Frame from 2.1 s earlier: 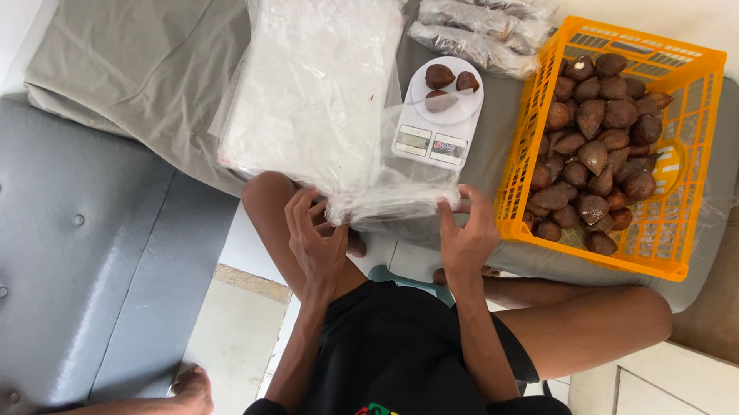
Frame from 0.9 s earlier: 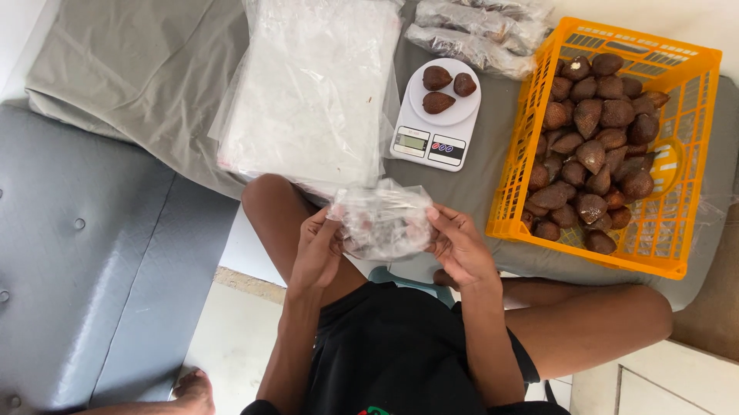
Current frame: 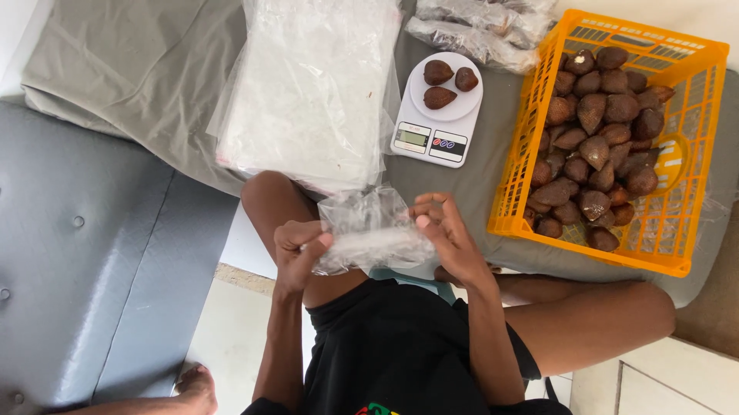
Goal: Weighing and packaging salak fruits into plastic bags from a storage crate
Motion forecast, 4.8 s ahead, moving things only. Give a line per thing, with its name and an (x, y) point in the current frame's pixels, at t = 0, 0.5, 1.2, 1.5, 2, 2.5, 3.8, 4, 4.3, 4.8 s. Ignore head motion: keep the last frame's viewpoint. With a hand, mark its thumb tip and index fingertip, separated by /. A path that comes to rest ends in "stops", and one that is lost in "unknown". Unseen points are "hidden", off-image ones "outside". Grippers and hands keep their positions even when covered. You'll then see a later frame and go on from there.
clear plastic bag: (372, 236) (403, 207) (412, 204) (400, 201) (393, 193) (399, 185) (400, 243) (391, 245) (394, 237) (425, 216)
left hand: (334, 237)/(327, 255) (342, 220)/(335, 203) (352, 222)/(324, 179) (362, 222)/(315, 171) (348, 215)/(314, 182) (354, 207)/(325, 191) (341, 221)/(354, 221) (335, 230)/(329, 257) (347, 237)/(332, 263) (364, 229)/(371, 216)
right hand: (424, 220)/(418, 201) (435, 211)/(463, 170) (455, 211)/(499, 164) (426, 230)/(480, 163) (442, 204)/(462, 174) (442, 198)/(467, 179) (467, 219)/(454, 228) (453, 223)/(441, 233) (436, 225)/(431, 213) (461, 220)/(480, 185)

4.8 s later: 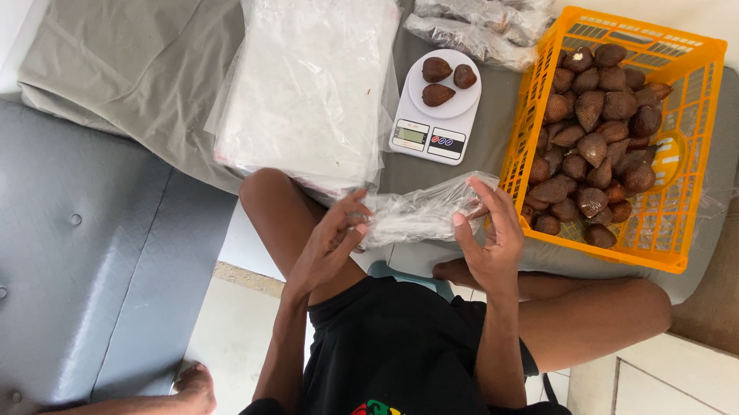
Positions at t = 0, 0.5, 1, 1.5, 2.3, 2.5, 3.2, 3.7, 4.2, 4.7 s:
clear plastic bag: (421, 213) (418, 209) (405, 205) (413, 206) (408, 215) (406, 208) (416, 222) (418, 221) (418, 214) (416, 205)
pointed brown salak fruit: (436, 95) (436, 95) (436, 95) (436, 95) (436, 95) (436, 95) (432, 92) (430, 103) (425, 207) (415, 210)
left hand: (360, 226)/(368, 213) (356, 221)/(350, 185) (367, 221)/(335, 170) (379, 222)/(370, 200) (394, 217)/(393, 202) (376, 208)/(382, 192) (386, 229)/(393, 199) (387, 228)/(394, 198) (412, 225)/(412, 185) (417, 231)/(409, 186)
right hand: (458, 217)/(476, 182) (463, 212)/(487, 176) (438, 226)/(476, 169) (450, 198)/(463, 193) (426, 243)/(427, 207) (429, 220)/(423, 213) (435, 106)/(426, 87) (428, 114)/(429, 90) (421, 221)/(426, 195) (421, 219)/(422, 210)

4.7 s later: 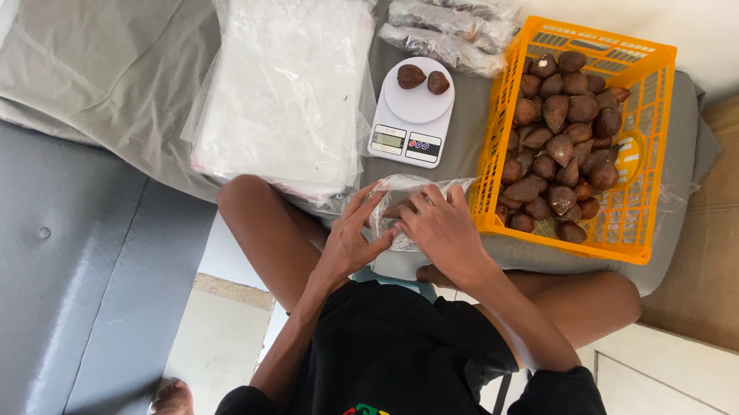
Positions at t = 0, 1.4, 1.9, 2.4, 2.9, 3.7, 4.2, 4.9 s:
clear plastic bag: (395, 205) (373, 200) (408, 201) (399, 199) (409, 199) (406, 198) (408, 198) (403, 195)
plump brown salak fruit: (410, 76) (401, 79) (414, 184) (404, 187) stops
small round brown salak fruit: (438, 82) (438, 82) (438, 82) (438, 82) (438, 82) (433, 82) (432, 88) (417, 188)
left hand: (396, 231)/(388, 186) (348, 218)/(334, 180) (398, 212)/(390, 177) (396, 213)/(394, 177) (395, 218)/(392, 182) (390, 216)/(386, 179) stops
right hand: (401, 219)/(401, 211) (402, 87)/(409, 69) (414, 194)/(422, 176) (408, 192)/(416, 178) (426, 157)/(429, 153) (440, 94)/(438, 70) (433, 101)/(442, 80) (421, 198)/(424, 179)

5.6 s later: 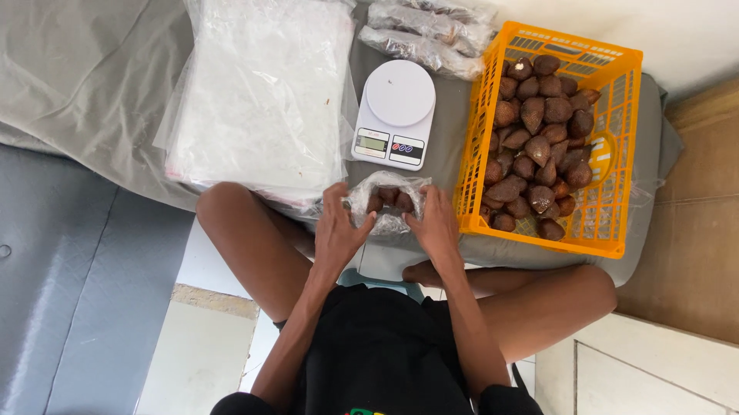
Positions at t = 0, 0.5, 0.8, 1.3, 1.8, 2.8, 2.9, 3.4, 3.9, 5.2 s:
clear plastic bag: (388, 203) (391, 209) (390, 210) (393, 229) (384, 222) (392, 224) (394, 232) (394, 233) (400, 199) (400, 242)
pointed brown salak fruit: (374, 204) (376, 211) (376, 216) (376, 232) (376, 229) (375, 222) (379, 232) (378, 236) hidden hidden
plump brown salak fruit: (388, 195) (394, 204) (393, 210) (397, 227) (397, 225) (396, 220) (398, 229) (398, 230) hidden (398, 238)
small round brown salak fruit: (404, 202) (410, 213) (407, 218) (410, 225) (411, 223) (413, 218) (413, 225) (418, 226) hidden hidden
left hand: (371, 212)/(350, 190) (374, 211)/(353, 207) (365, 215)/(353, 207) (368, 230)/(357, 226) (326, 223)/(316, 212) (352, 226)/(354, 220) (360, 241)/(359, 233) (348, 245)/(341, 237) (332, 198)/(330, 191) (362, 254)/(353, 237)
right hand: (404, 217)/(423, 191) (418, 206)/(428, 210) (417, 209)/(415, 210) (414, 235)/(429, 230) (441, 231)/(450, 221) (426, 232)/(429, 223) (420, 233)/(427, 228) (439, 230)/(451, 231) (458, 203)/(460, 194) (443, 236)/(456, 234)

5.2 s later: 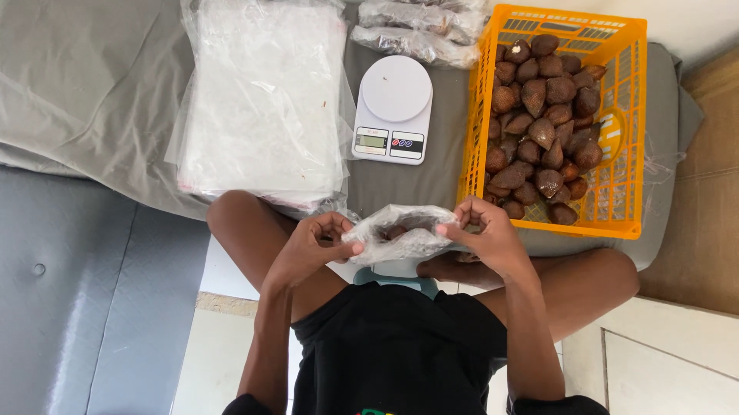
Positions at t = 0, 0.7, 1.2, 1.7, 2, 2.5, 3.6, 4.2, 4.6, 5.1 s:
clear plastic bag: (400, 235) (400, 197) (400, 202) (404, 198) (408, 202) (400, 209) (407, 193) (408, 199) stops
plump brown salak fruit: (396, 232) (398, 217) (399, 207) (403, 200) (402, 201) (400, 203) hidden hidden hidden hidden
left hand: (361, 250)/(352, 234) (331, 193)/(316, 183) (359, 201)/(349, 196) (357, 217)/(361, 203) (375, 231)/(368, 213) (360, 225)/(349, 222) (335, 186)/(327, 178) (341, 200)/(323, 193) (338, 189)/(329, 176) (324, 208)/(311, 211)
right hand: (443, 227)/(455, 224) (475, 199)/(481, 185) (448, 196)/(455, 197) (446, 196)/(443, 192) (430, 202)/(446, 201) (447, 213)/(457, 217) (481, 186)/(488, 187) (477, 189)/(482, 186) (467, 198)/(468, 187) (488, 196)/(494, 205)

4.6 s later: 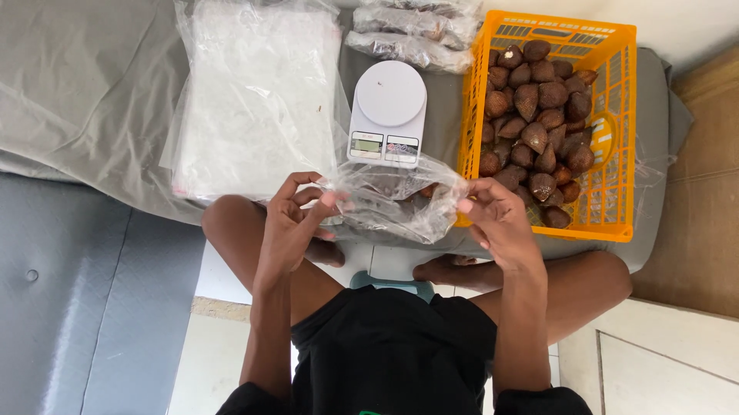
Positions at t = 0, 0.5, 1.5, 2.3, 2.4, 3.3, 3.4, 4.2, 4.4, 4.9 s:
clear plastic bag: (398, 198) (399, 204) (239, 106) (288, 170) (290, 170) (284, 168) (280, 166) (272, 164) (274, 165) (281, 167)
pointed brown salak fruit: hidden hidden (230, 111) (259, 135) stops
plump brown salak fruit: hidden hidden (263, 105) (283, 124) stops
small round brown salak fruit: hidden hidden (293, 99) (305, 116) stops
left hand: (333, 195)/(325, 182) (320, 213)/(306, 217) (65, 109)/(46, 92) (237, 238)/(226, 232) (244, 238)/(231, 234) (239, 236)/(230, 236) (227, 235)/(218, 235) (209, 247)/(210, 216) (216, 247)/(213, 222) (213, 259)/(209, 227)
right hand: (462, 203)/(463, 192) (483, 201)/(489, 209) (378, 60)/(372, 42) (374, 176)/(379, 167) (372, 175)/(380, 171) (384, 181)/(391, 176) (392, 165)/(397, 156) (386, 164)/(376, 159) (381, 175)/(384, 168) (392, 170)/(388, 164)

